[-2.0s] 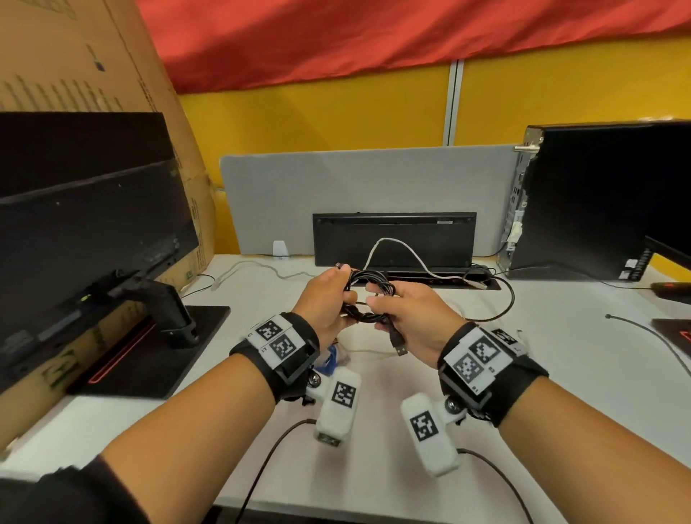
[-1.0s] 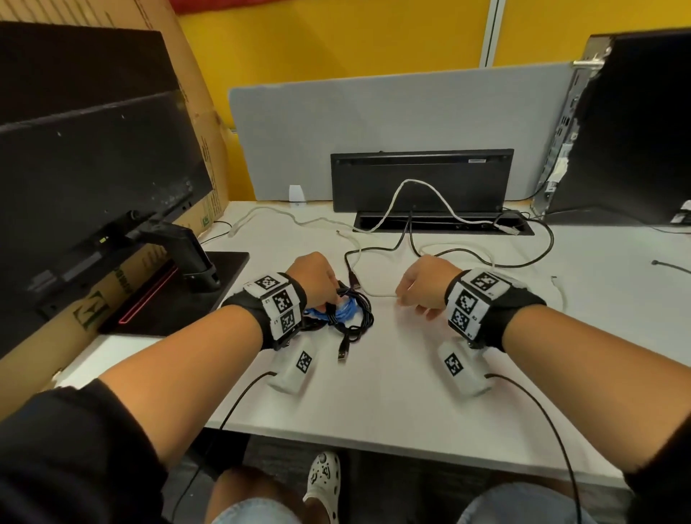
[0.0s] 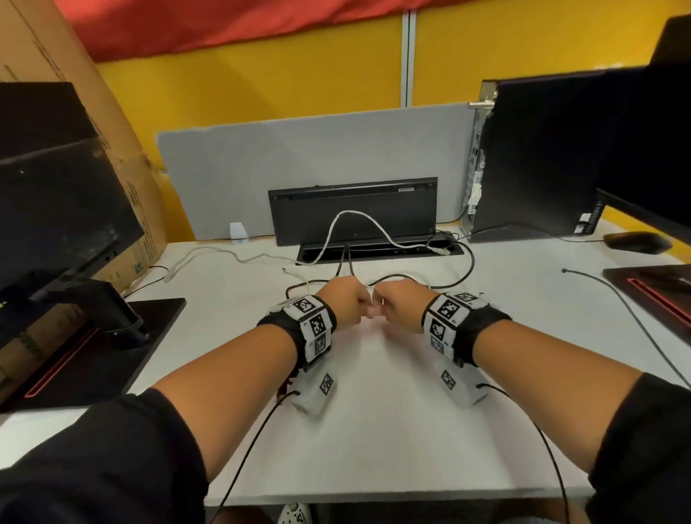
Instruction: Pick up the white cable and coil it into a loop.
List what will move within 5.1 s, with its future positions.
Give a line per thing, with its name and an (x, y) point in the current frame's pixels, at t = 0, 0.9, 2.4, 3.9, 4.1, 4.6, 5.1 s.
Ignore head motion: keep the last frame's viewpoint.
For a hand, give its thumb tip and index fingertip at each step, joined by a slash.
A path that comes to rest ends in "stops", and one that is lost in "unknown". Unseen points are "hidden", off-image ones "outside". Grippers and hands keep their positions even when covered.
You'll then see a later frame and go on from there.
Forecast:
white USB cable: (373, 297) (400, 172) (370, 229) (385, 232) (395, 245) (407, 247) (409, 234)
left hand: (370, 309)/(366, 316) (304, 188)/(308, 200) (312, 213)/(309, 180) (388, 212)/(387, 193) (398, 239)/(420, 228) (412, 238)/(438, 248) (404, 205)/(439, 212)
right hand: (380, 310)/(380, 310) (501, 159)/(497, 180) (428, 238)/(444, 261) (398, 271)/(415, 301) (413, 248)/(425, 270) (433, 206)/(430, 210) (418, 248)/(407, 256)

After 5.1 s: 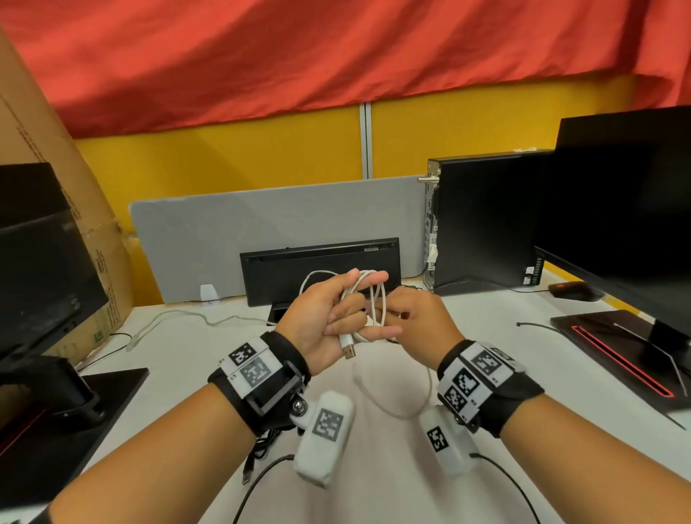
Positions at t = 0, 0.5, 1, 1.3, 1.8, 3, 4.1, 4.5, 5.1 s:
white USB cable: (366, 303) (356, 299) (355, 317) (364, 317) (373, 332) (359, 341) (340, 329) (364, 316) (365, 310)
left hand: (360, 277)/(392, 281) (339, 267)/(366, 268) (355, 296)/(363, 313) (367, 304)/(383, 320) (361, 293)/(394, 302) (348, 308)/(352, 325) (324, 297)/(332, 316) (344, 290)/(354, 304) (336, 281)/(353, 300)
right hand: (378, 311)/(368, 319) (370, 317)/(349, 315) (365, 322)/(368, 337) (377, 289)/(371, 293) (361, 313)/(353, 269) (359, 331)/(348, 298) (401, 300)/(388, 300) (378, 315)/(367, 314) (374, 309)/(373, 296)

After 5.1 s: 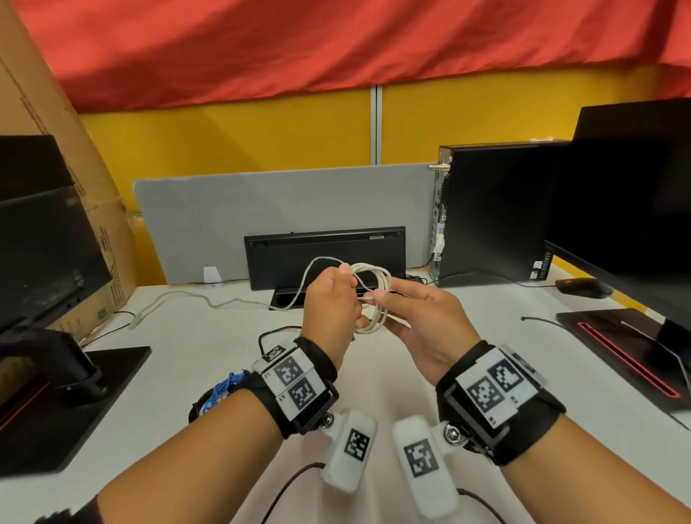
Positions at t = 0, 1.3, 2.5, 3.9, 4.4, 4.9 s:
white USB cable: (369, 296) (336, 256) (340, 270) (330, 259) (332, 263) (328, 254)
left hand: (341, 266)/(358, 286) (312, 243)/(326, 257) (322, 247)/(336, 256) (305, 243)/(321, 249) (308, 247)/(322, 251) (306, 246)/(314, 249)
right hand: (378, 295)/(378, 282) (366, 255)/(357, 258) (366, 262)/(362, 266) (348, 265)/(344, 250) (369, 257)/(367, 258) (345, 267)/(343, 259)

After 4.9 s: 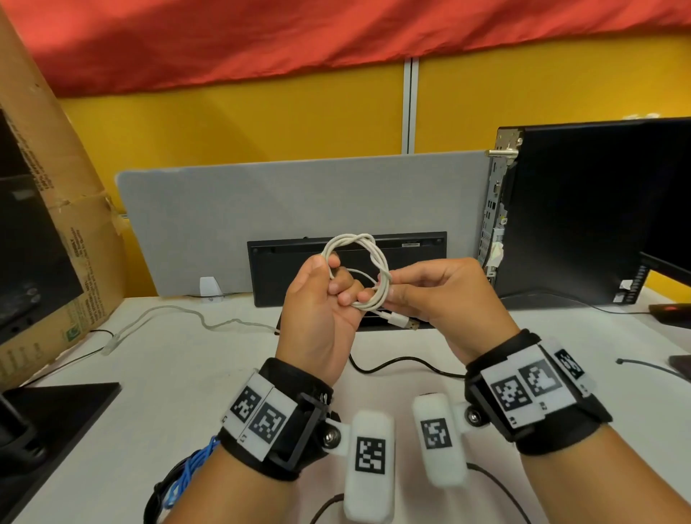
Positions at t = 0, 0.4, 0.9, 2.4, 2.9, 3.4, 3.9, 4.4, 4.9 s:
white USB cable: (356, 271) (362, 268) (387, 275) (377, 268) (372, 260) (376, 258) (386, 260) (389, 264) (381, 269)
left hand: (324, 259)/(335, 263) (327, 258)/(344, 265) (355, 277)/(370, 283) (350, 283)/(357, 265) (362, 287)/(366, 270) (366, 284)/(370, 269) (369, 288)/(378, 274) (371, 277)/(384, 277) (362, 281)/(373, 282)
right hand: (381, 292)/(378, 280) (380, 285)/(386, 249) (408, 265)/(398, 244) (406, 288)/(407, 289) (407, 260)/(400, 260) (390, 270)/(410, 231) (402, 272)/(435, 231) (408, 270)/(436, 227) (379, 297)/(418, 226)

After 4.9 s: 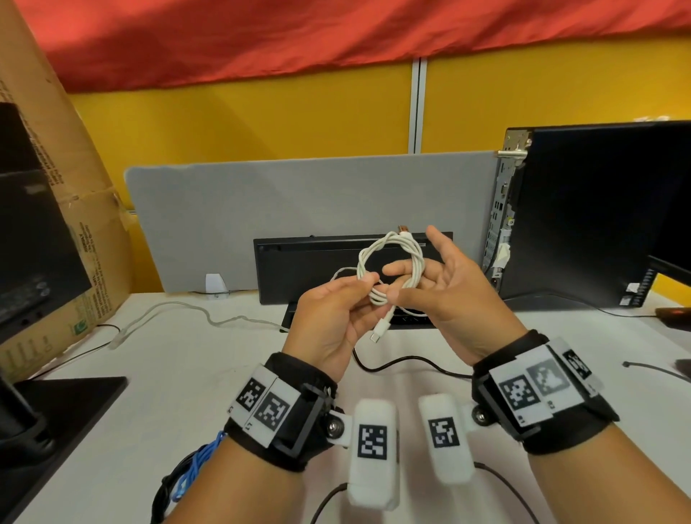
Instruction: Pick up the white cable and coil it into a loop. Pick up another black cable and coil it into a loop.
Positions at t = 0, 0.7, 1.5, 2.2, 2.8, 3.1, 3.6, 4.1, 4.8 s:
white USB cable: (390, 268) (388, 291) (268, 511) (271, 511) stops
black HDMI cable: (396, 360) (396, 360) (396, 360) (427, 375) (455, 261) (462, 231) (449, 234) (437, 226) (461, 244)
left hand: (371, 279)/(381, 280) (362, 284)/(368, 280) (268, 464)/(270, 448) (404, 373)/(397, 358) (407, 261)/(412, 283) (362, 236)/(360, 259) (289, 211)/(289, 236) (424, 213)/(417, 241) (384, 248)/(376, 284)
right hand: (388, 295)/(427, 226) (389, 304)/(386, 267) (356, 390)/(352, 389) (464, 392)/(466, 383) (506, 255)/(509, 275) (569, 218)/(569, 245) (620, 249)/(612, 268) (452, 220)/(447, 209) (549, 217)/(539, 231)

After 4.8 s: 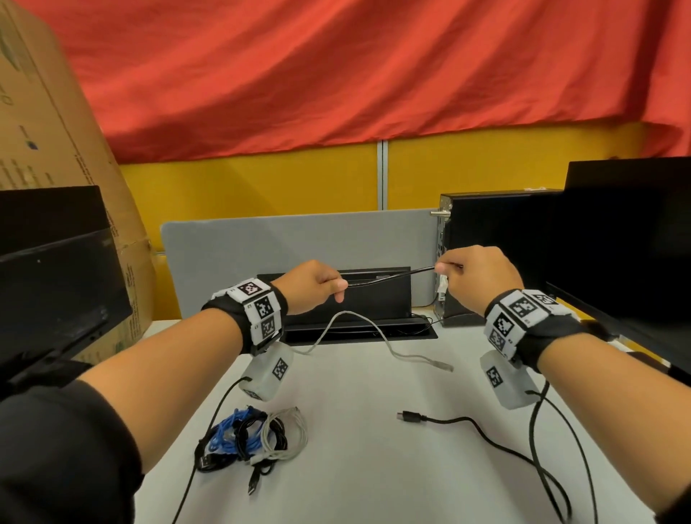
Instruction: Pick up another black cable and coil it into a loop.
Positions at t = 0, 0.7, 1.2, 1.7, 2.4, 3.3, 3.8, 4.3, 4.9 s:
black HDMI cable: (391, 277) (380, 280) (362, 285) (376, 306) (356, 311) (382, 314) (359, 309) (370, 319) (378, 334)
left hand: (344, 280)/(340, 301) (393, 276)/(399, 248) (368, 292)/(370, 251) (374, 296)/(407, 305) (359, 273)/(372, 272) (383, 287)/(391, 331) (363, 269)/(378, 277) (377, 309)/(379, 328) (378, 294)/(391, 318)
right hand: (440, 260)/(438, 268) (399, 317)/(410, 339) (376, 313)/(404, 333) (388, 273)/(394, 285) (378, 344)/(379, 364) (415, 271)/(410, 269) (382, 347)/(384, 361) (382, 323)/(373, 339) (387, 307)/(385, 299)

